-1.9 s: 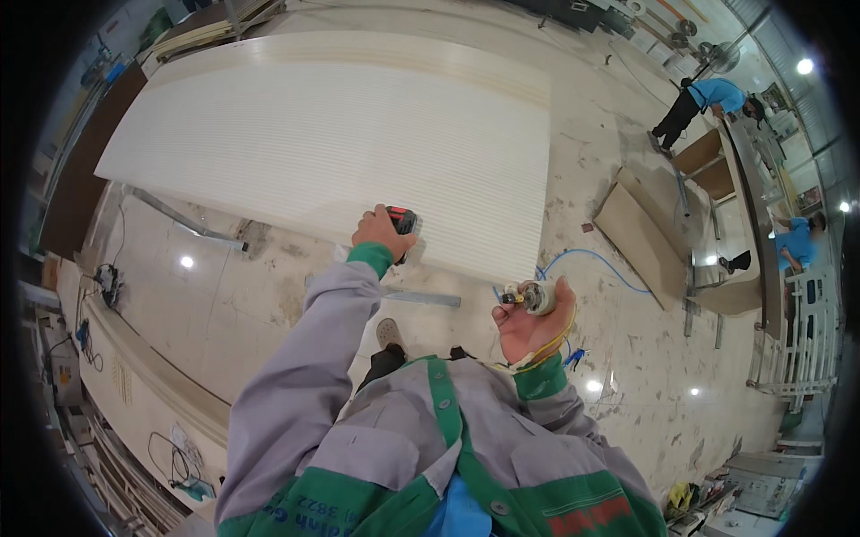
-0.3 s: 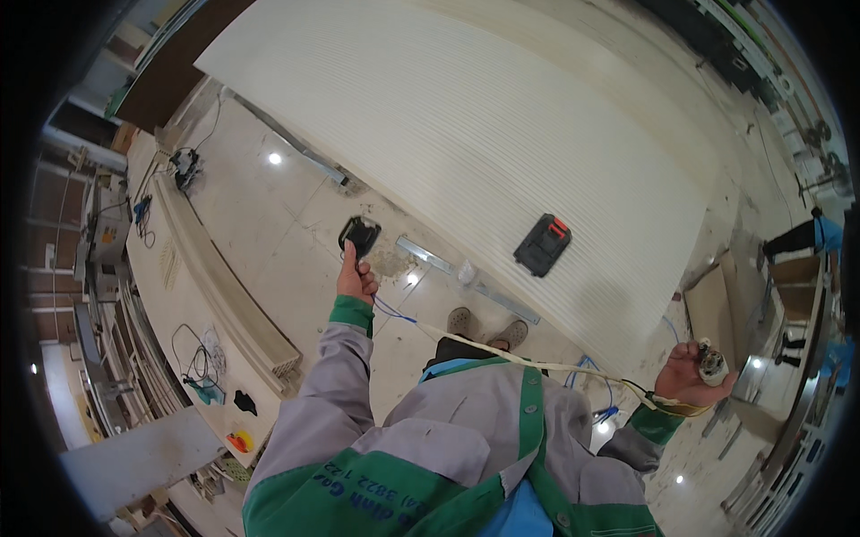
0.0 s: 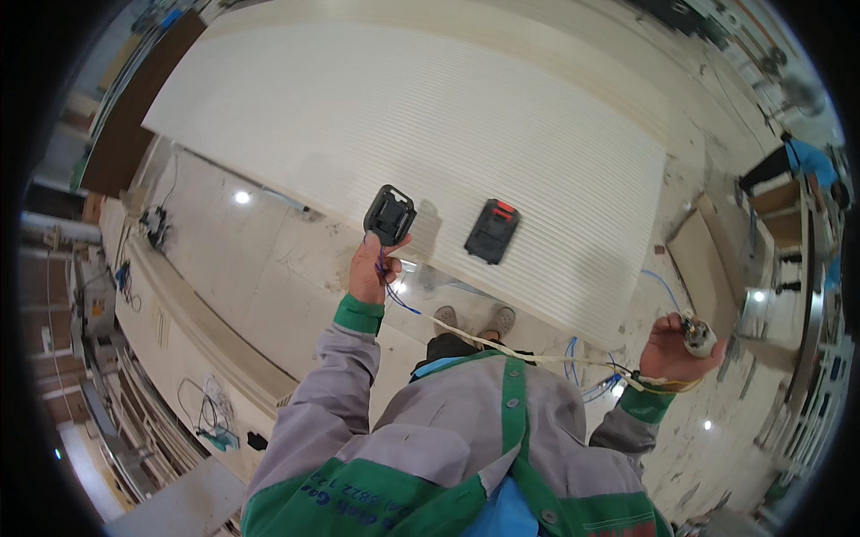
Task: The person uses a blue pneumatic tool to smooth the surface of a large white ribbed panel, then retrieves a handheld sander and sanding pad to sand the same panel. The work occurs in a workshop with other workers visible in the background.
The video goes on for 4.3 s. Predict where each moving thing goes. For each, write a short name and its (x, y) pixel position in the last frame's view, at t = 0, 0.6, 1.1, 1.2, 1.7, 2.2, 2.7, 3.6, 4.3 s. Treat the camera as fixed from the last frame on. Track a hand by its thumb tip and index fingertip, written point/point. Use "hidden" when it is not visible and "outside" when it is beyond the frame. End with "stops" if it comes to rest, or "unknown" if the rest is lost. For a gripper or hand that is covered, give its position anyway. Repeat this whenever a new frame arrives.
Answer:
black and red battery pack: (492, 231) (492, 231) (492, 231) (492, 231) (491, 227) (493, 220) (518, 202) (533, 191) (521, 185)
black battery adapter with blue wires: (390, 215) (486, 237) (497, 241) (498, 240) (495, 239) (496, 231) (521, 207) (529, 193) (516, 189)
tape-wrapped handheld rotary grinder: (697, 336) (689, 339) (688, 346) (688, 347) (687, 352) (683, 357) (685, 365) (658, 369) (629, 346)
left hand: (372, 233)/(392, 229) (488, 268)/(472, 230) (488, 270)/(473, 217) (486, 267)/(476, 215) (480, 265)/(475, 213) (488, 264)/(475, 211) (509, 226)/(526, 184) (528, 311)/(549, 275) (536, 159)/(521, 131)
right hand: (724, 340)/(700, 321) (718, 347)/(693, 327) (714, 355)/(692, 334) (713, 356)/(691, 336) (711, 362)/(691, 340) (708, 368)/(689, 345) (703, 374)/(688, 350) (659, 358)/(663, 350) (621, 330)/(625, 330)

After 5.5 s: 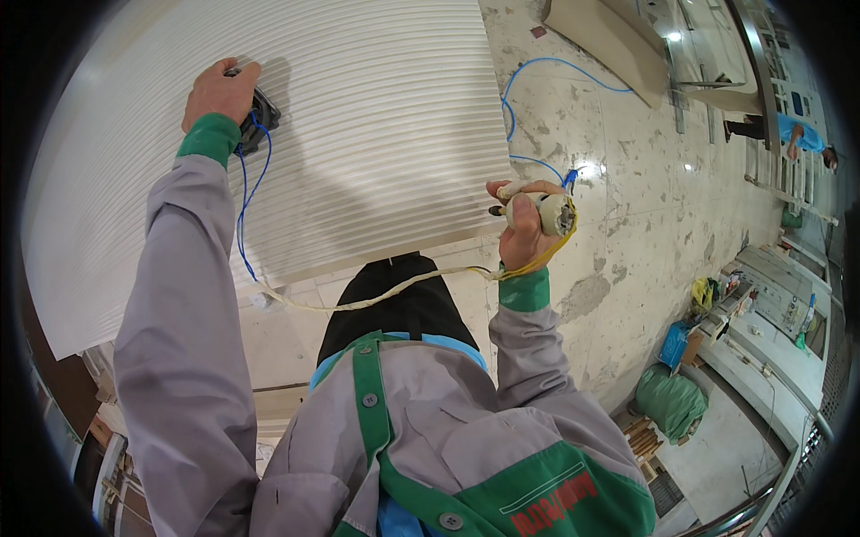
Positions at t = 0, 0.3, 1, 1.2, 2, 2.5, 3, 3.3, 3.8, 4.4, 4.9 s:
tape-wrapped handheld rotary grinder: (544, 213) (530, 203) (524, 181) (536, 174) (532, 185) (534, 173) (520, 159) (531, 156) (521, 140) (512, 132) (513, 128)
right hand: (513, 198)/(520, 190) (503, 190)/(509, 184) (494, 166)/(499, 163) (509, 163)/(508, 155) (504, 171)/(509, 164) (503, 160)/(505, 154) (490, 145)/(497, 139) (498, 141)/(502, 136) (489, 121)/(491, 124) (479, 117)/(486, 117) (479, 113)/(489, 107)

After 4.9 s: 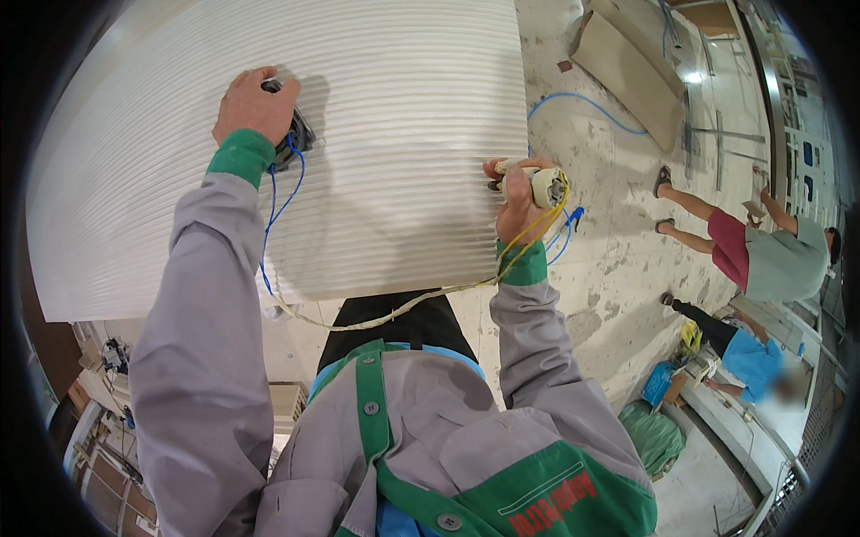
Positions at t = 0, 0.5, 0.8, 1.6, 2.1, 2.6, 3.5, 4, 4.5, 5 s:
black and red battery pack: (292, 132) (291, 133) (292, 134) (293, 135) (294, 135) (293, 136) (294, 137) (291, 140) (276, 129) (280, 61)
black battery adapter with blue wires: (288, 145) (288, 146) (288, 147) (290, 149) (291, 150) (289, 150) (291, 153) (288, 156) (279, 140) (277, 66)
tape-wrapped handheld rotary grinder: (537, 187) (536, 182) (538, 172) (536, 154) (548, 144) (537, 126) (539, 109) (551, 100) (528, 93) (532, 86)
right hand: (509, 168)/(519, 162) (511, 162)/(515, 157) (517, 156)/(516, 148) (511, 132)/(513, 135) (519, 122)/(521, 122) (508, 109)/(510, 109) (512, 91)/(510, 94) (518, 79)/(521, 80) (504, 76)/(502, 78) (507, 68)/(511, 70)

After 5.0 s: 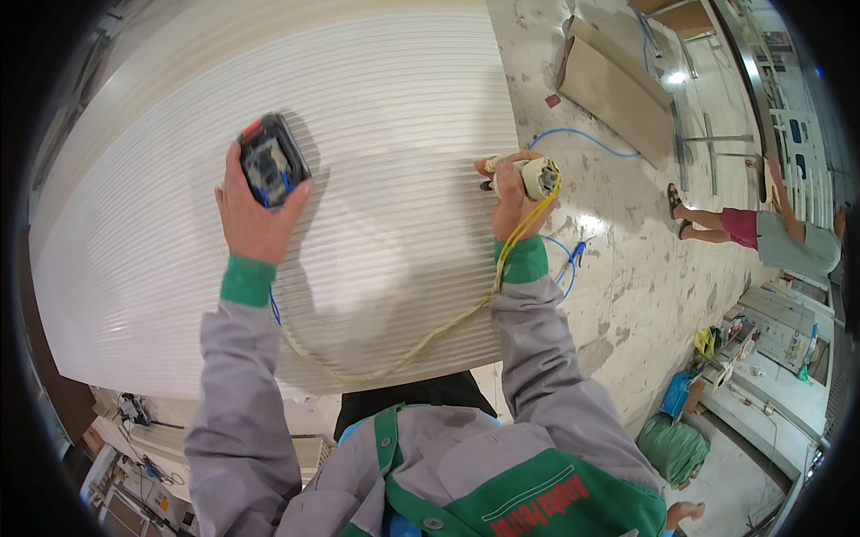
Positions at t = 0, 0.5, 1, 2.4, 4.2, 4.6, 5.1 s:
black and red battery pack: (273, 160) (269, 118) stops
black battery adapter with blue wires: (270, 168) (263, 125) stops
tape-wrapped handheld rotary grinder: (529, 179) (540, 173) (531, 158) (534, 137) (513, 101) (515, 96) (510, 88)
left hand: (301, 188)/(238, 143) (238, 90)/(198, 92) (239, 90)/(197, 92) unknown
right hand: (503, 162)/(507, 161) (515, 160)/(516, 147) (501, 141)/(509, 135) (504, 120)/(517, 114) (486, 85)/(488, 87) (485, 78)/(491, 78) (480, 72)/(492, 71)

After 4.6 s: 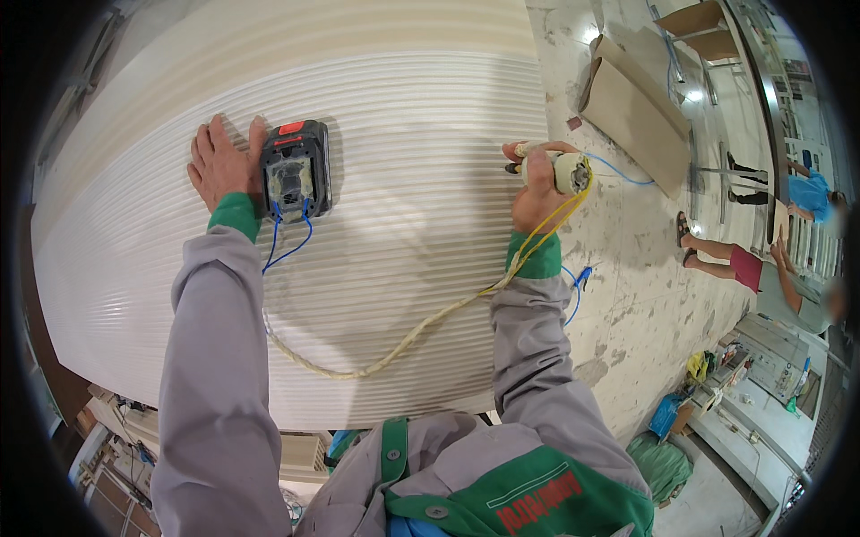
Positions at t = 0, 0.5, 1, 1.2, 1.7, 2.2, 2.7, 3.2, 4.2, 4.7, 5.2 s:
tape-wrapped handheld rotary grinder: (560, 172) (556, 162) (560, 154) (560, 142) (552, 131) (565, 125) (552, 104) (544, 94) (541, 71) (554, 62) (536, 48)
right hand: (532, 148)/(538, 147) (529, 140)/(539, 137) (530, 130)/(537, 129) (533, 122)/(536, 123) (528, 109)/(528, 111) (533, 99)/(532, 102) (526, 84)/(528, 90) (518, 73)/(523, 79) (514, 50)/(519, 56) (520, 39)/(523, 46) (509, 30)/(513, 37)

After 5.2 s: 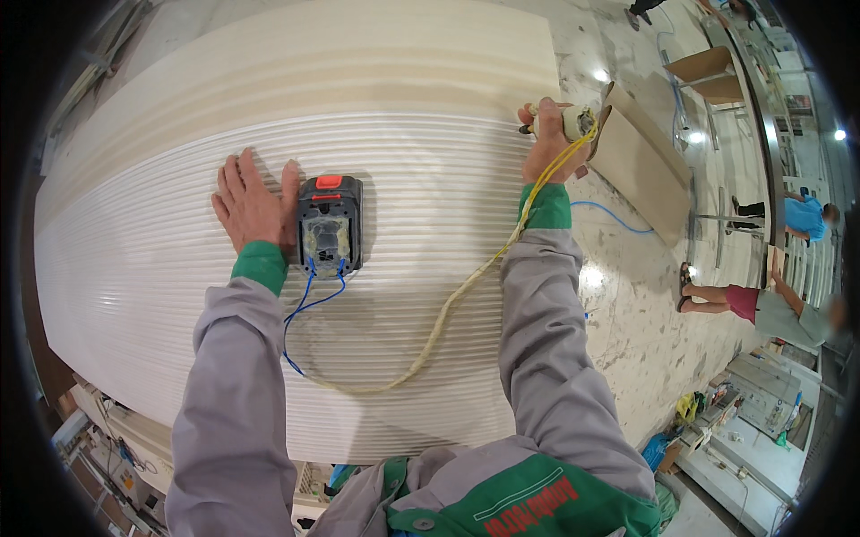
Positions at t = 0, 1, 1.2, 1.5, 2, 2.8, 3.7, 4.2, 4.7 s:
black and red battery pack: (329, 224) (329, 224) (329, 224) (329, 224) (329, 224) (329, 224) (329, 224) (329, 224) (254, 290)
black battery adapter with blue wires: (325, 240) (325, 240) (325, 240) (325, 240) (325, 240) (325, 240) (325, 240) (325, 240) (247, 316)
tape-wrapped handheld rotary grinder: (566, 124) (566, 103) (572, 96) (566, 87) (575, 47) (552, 18) (584, 0) (676, 352) (473, 516)
right hand: (543, 103)/(545, 109) (543, 82)/(544, 90) (549, 75)/(551, 83) (545, 62)/(547, 73) (548, 31)/(552, 37) outside/(543, 4) outside (693, 337)/(684, 310) (470, 508)/(480, 498)

